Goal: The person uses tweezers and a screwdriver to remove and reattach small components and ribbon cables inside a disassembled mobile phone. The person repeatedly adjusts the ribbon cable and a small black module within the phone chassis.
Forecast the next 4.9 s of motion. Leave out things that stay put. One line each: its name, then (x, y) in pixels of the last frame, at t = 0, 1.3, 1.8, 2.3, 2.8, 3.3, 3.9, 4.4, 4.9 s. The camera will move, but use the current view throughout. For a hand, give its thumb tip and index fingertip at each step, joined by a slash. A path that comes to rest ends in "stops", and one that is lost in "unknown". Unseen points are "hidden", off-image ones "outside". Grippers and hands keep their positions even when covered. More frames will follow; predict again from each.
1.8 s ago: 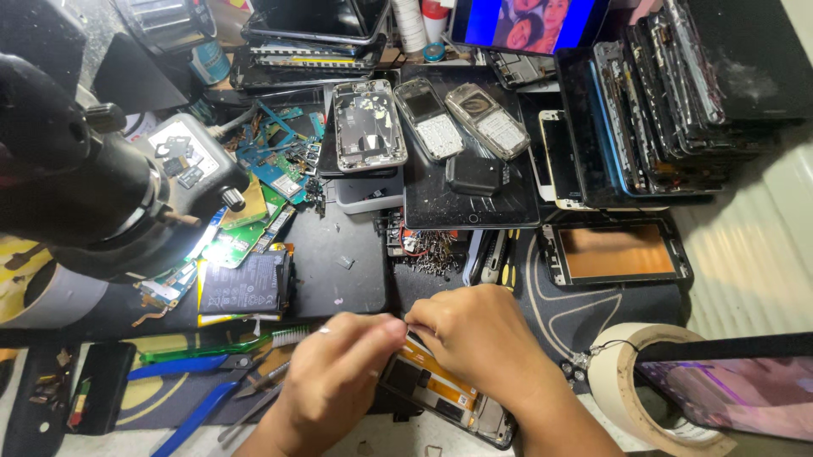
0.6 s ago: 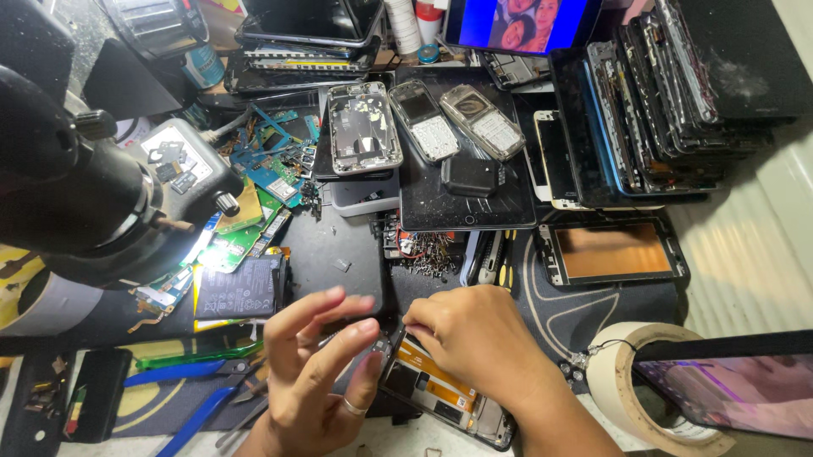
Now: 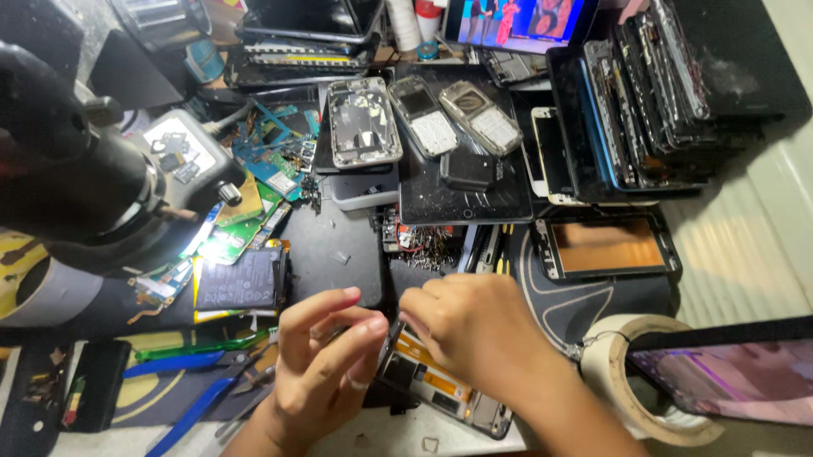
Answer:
silver precision screwdriver with red cap: (349, 331) (349, 329) (354, 320) (363, 330) (350, 332) (376, 323) (383, 310) (403, 315) (386, 314)
left hand: (376, 336)/(373, 320) (381, 331)/(372, 314) (373, 327)/(368, 308) (379, 331)/(362, 305) (367, 337)/(317, 318) (388, 330)/(364, 310) (391, 330)/(400, 296) (397, 317)/(400, 293) (388, 331)/(387, 311)
right hand: (402, 320)/(420, 318) (428, 291)/(435, 287) (437, 263)/(444, 262) (404, 332)/(394, 316) (397, 319)/(402, 311) (419, 308)/(411, 297) (419, 311)/(421, 312) (413, 316)/(411, 313) (418, 314)/(408, 311)

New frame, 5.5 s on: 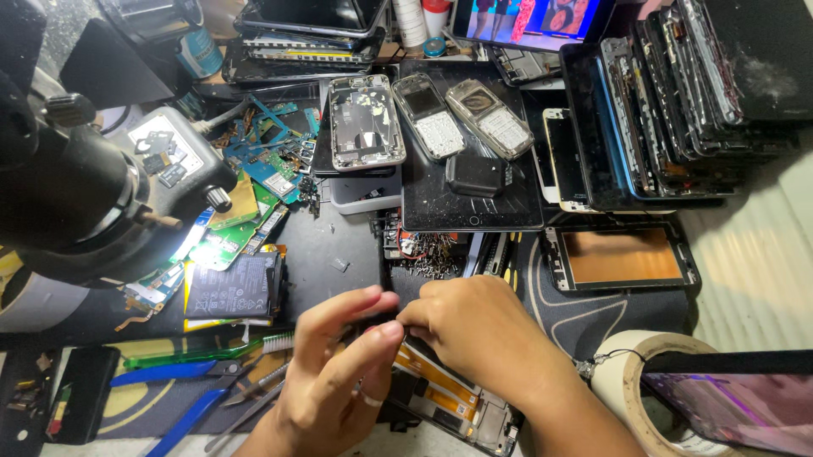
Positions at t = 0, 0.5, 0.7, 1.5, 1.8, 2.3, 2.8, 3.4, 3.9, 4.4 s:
silver precision screwdriver with red cap: (375, 325) (379, 333) (380, 335) (392, 334) (368, 337) (348, 352) (374, 339) (379, 340) (379, 348) (380, 357)
left hand: (387, 352)/(388, 331) (397, 355)/(389, 331) (390, 355)/(385, 337) (392, 343)/(378, 319) (379, 344)/(339, 323) (366, 350)/(320, 340) (377, 346)/(360, 326) (386, 350)/(376, 327) (380, 359)/(368, 335) (398, 357)/(370, 340)
right hand: (416, 325)/(414, 326) (416, 326)/(406, 322) (416, 326)/(410, 324) (423, 324)/(412, 324) (413, 333)/(413, 325) (419, 292)/(410, 276) (401, 342)/(391, 329) (404, 336)/(392, 329) (415, 334)/(395, 328) (409, 337)/(395, 331)

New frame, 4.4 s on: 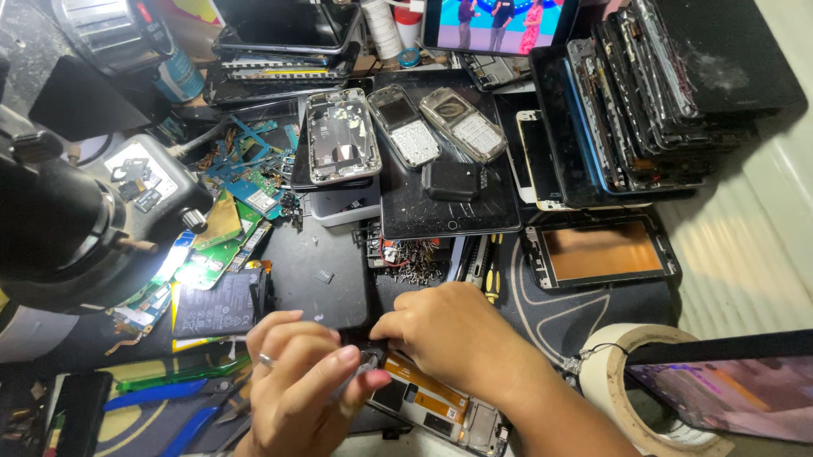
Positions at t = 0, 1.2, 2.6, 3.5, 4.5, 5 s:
opened phone chassis with orange ribbon cables: (436, 404) (436, 403) (426, 404) (416, 408) (390, 421) (396, 416)
silver precision screwdriver with red cap: (362, 364) (353, 356) (345, 354) (369, 345) (369, 331) (373, 339)
left hand: (382, 364)/(350, 348) (368, 361)/(334, 347) (354, 357)/(327, 339) (376, 351)/(354, 329) (373, 348)/(374, 318) (378, 355)/(367, 318)
right hand: (395, 344)/(382, 338) (394, 343)/(381, 337) (388, 357)/(386, 336) (399, 355)/(414, 331) (403, 332)/(412, 325) (406, 348)/(403, 329)

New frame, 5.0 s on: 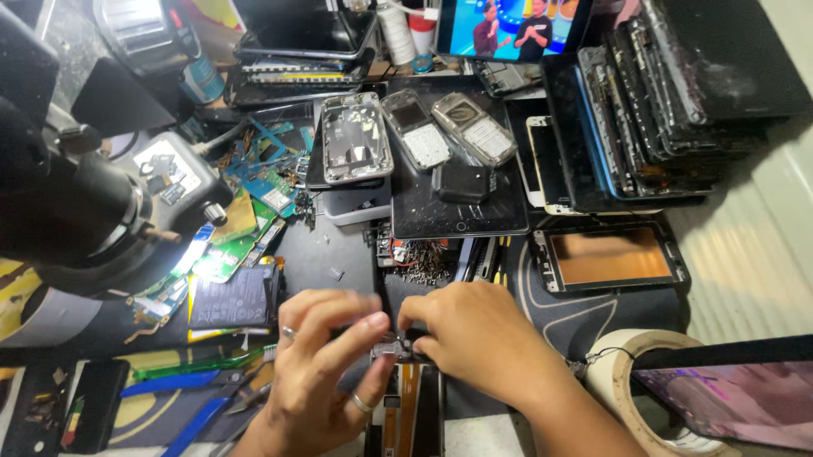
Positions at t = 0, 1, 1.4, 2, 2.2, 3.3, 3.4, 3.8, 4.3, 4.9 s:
silver precision screwdriver with red cap: (382, 335) (382, 329) (367, 336) (332, 343) (343, 341) (361, 335) (362, 336) (372, 340) (363, 352) (358, 343)
left hand: (387, 351)/(377, 313) (373, 347)/(367, 315) (370, 342)/(340, 325) (344, 344)/(308, 324) (349, 342)/(322, 317) (357, 341)/(351, 313) (359, 341)/(352, 310) (359, 348)/(356, 317) (376, 349)/(363, 321) (375, 357)/(358, 324)
right hand: (413, 347)/(411, 328) (411, 346)/(409, 327) (407, 348)/(406, 327) (399, 324)/(412, 312) (389, 358)/(396, 334) (394, 358)/(405, 339) stops

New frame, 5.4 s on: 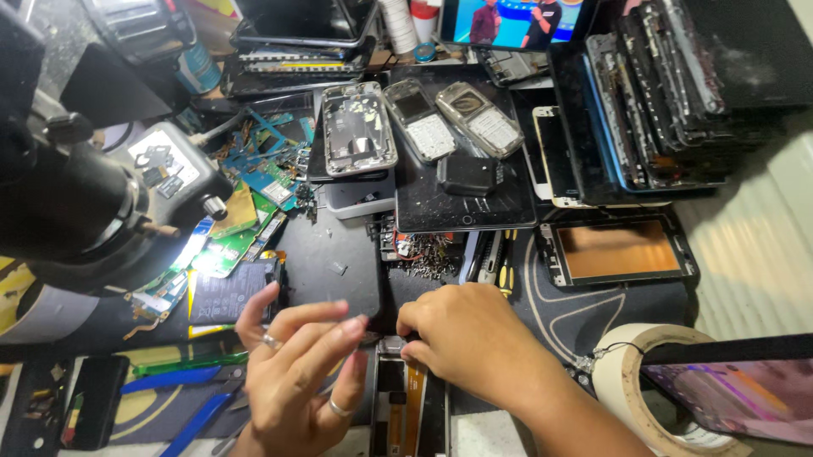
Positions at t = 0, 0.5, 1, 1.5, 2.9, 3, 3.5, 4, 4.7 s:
silver precision screwdriver with red cap: (363, 343) (350, 341) (323, 360) (352, 349) (352, 346) (366, 345) (355, 357) (363, 355) (358, 351)
left hand: (358, 351)/(351, 326) (364, 344)/(324, 330) (348, 357)/(278, 345) (359, 349)/(331, 336) (381, 364)/(342, 327) (377, 370)/(358, 341) (384, 390)/(352, 331) (372, 374)/(364, 344) (370, 355)/(336, 336)
right hand: (401, 355)/(409, 335) (400, 356)/(410, 336) (397, 328)/(409, 322) (396, 348)/(396, 329) (399, 354)/(401, 334) stops

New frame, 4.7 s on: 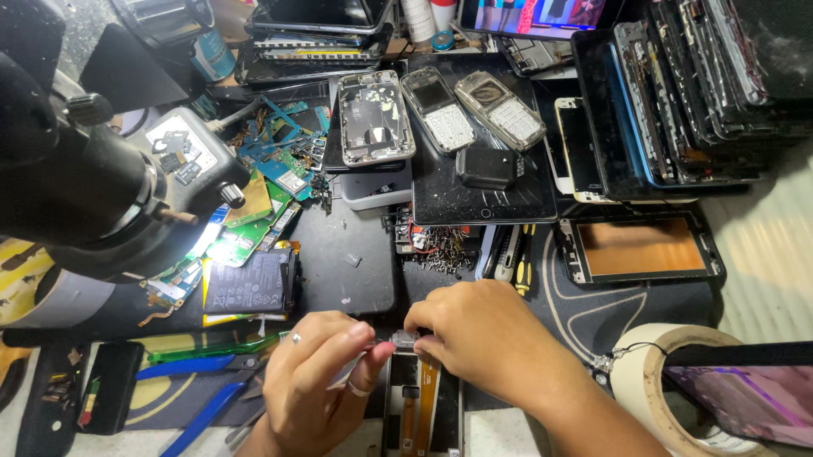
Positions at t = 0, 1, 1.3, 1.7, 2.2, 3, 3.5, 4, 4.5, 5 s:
opened phone chassis with orange ribbon cables: (423, 404) (423, 403) (425, 403) (423, 406) (425, 408) (429, 405) (431, 394) (436, 391) (434, 396) (432, 399)
silver precision screwdriver with red cap: (376, 343) (394, 350) (407, 343) (432, 338) (399, 343) (422, 348) (399, 345) (410, 363) (415, 358) (380, 352)
left hand: (387, 347)/(355, 327) (400, 354)/(368, 339) (410, 351)/(389, 329) (409, 363)/(419, 338) (419, 356)/(417, 331) (417, 358)/(411, 338) (424, 375)/(400, 350) (430, 385)/(407, 373) (421, 375)/(403, 353) (398, 356)/(356, 333)
right hand: (414, 350)/(417, 330) (435, 349)/(428, 323) (437, 345)/(430, 324) (433, 345)/(435, 326) (432, 349)/(432, 325) (437, 344)/(438, 329) (442, 344)/(442, 331) (441, 344)/(443, 331) (442, 343)/(444, 332) (438, 347)/(438, 328)

